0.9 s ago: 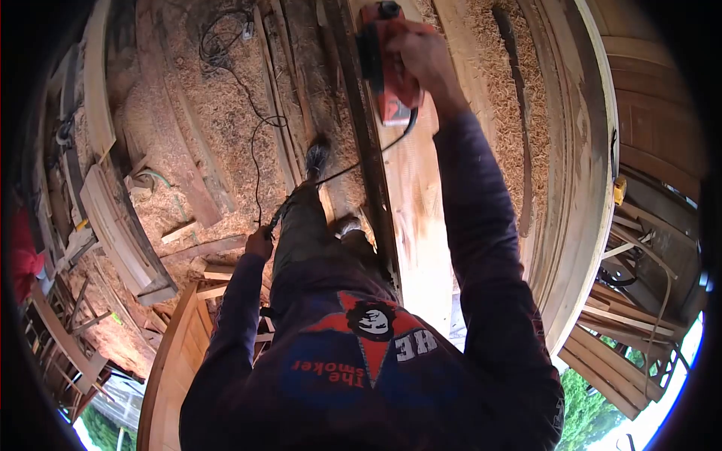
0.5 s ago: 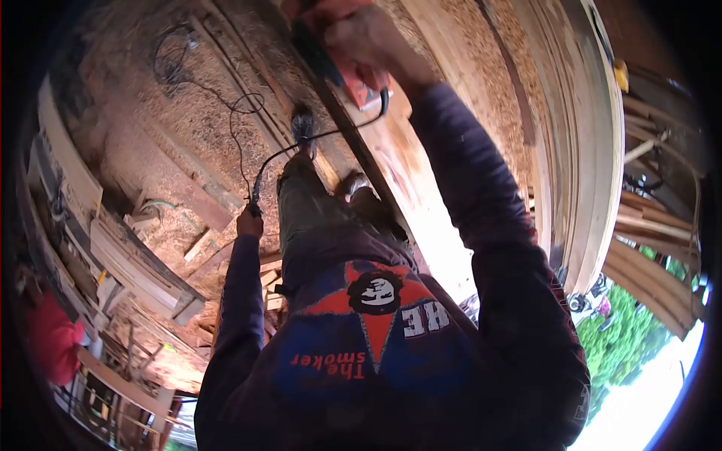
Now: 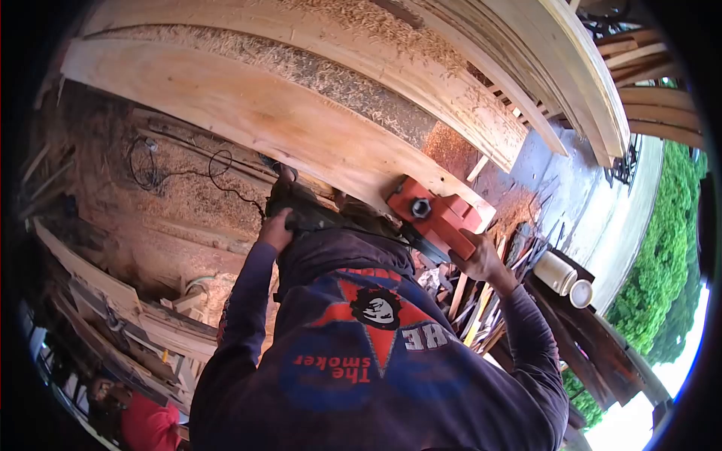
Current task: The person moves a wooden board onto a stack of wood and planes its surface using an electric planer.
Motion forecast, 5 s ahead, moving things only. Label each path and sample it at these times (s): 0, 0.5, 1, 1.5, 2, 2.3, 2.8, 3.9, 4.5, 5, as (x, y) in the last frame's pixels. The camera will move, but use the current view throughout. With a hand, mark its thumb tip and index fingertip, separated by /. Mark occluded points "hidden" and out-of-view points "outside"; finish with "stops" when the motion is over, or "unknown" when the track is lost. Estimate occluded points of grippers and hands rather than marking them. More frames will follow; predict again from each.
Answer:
orange electric planer: (438, 221) (419, 212) (400, 192) (493, 255) (484, 246) (473, 235) (433, 198) (485, 247) (430, 213) (461, 228)
black power cord: (305, 228) (294, 224) (252, 227) (385, 253) (380, 248) (364, 242) (297, 240) (392, 263) (317, 251) (350, 248)
left hand: (291, 230)/(290, 209) (287, 232)/(287, 215) (233, 229)/(236, 223) (361, 251)/(364, 244) (355, 249)/(357, 241) (339, 243)/(338, 236) (282, 247)/(281, 242) (366, 264)/(368, 258) (297, 260)/(299, 253) (326, 255)/(327, 248)
right hand: (456, 253)/(455, 245) (434, 246)/(436, 235) (394, 229)/(388, 207) (505, 285)/(508, 276) (498, 278)/(502, 270) (488, 272)/(488, 259) (435, 239)/(423, 218) (499, 278)/(500, 269) (437, 254)/(425, 226) (469, 262)/(464, 242)

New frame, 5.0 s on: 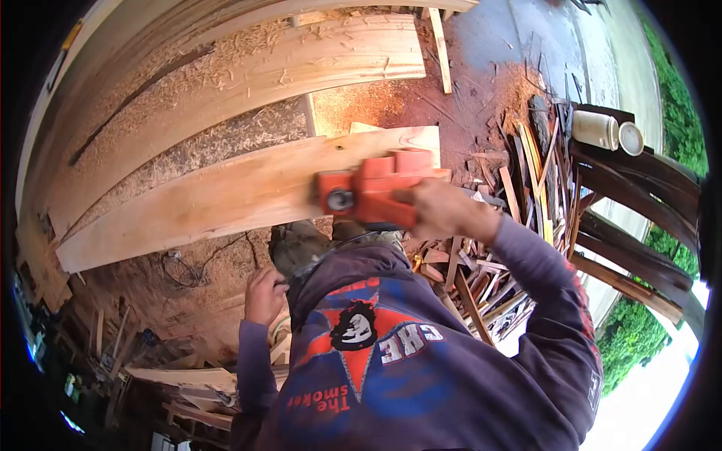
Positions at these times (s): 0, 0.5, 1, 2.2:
orange electric planer: (379, 189) (411, 180) (198, 194) (390, 150)
black power cord: (302, 268) (319, 264) (263, 289) (314, 257)
left hand: (284, 287)/(279, 283) (295, 283)/(291, 279) (254, 305)/(250, 302) (293, 279)/(290, 275)
right hand: (414, 221)/(395, 201) (450, 207)/(453, 200) (212, 214)/(220, 201) (435, 176)/(428, 164)

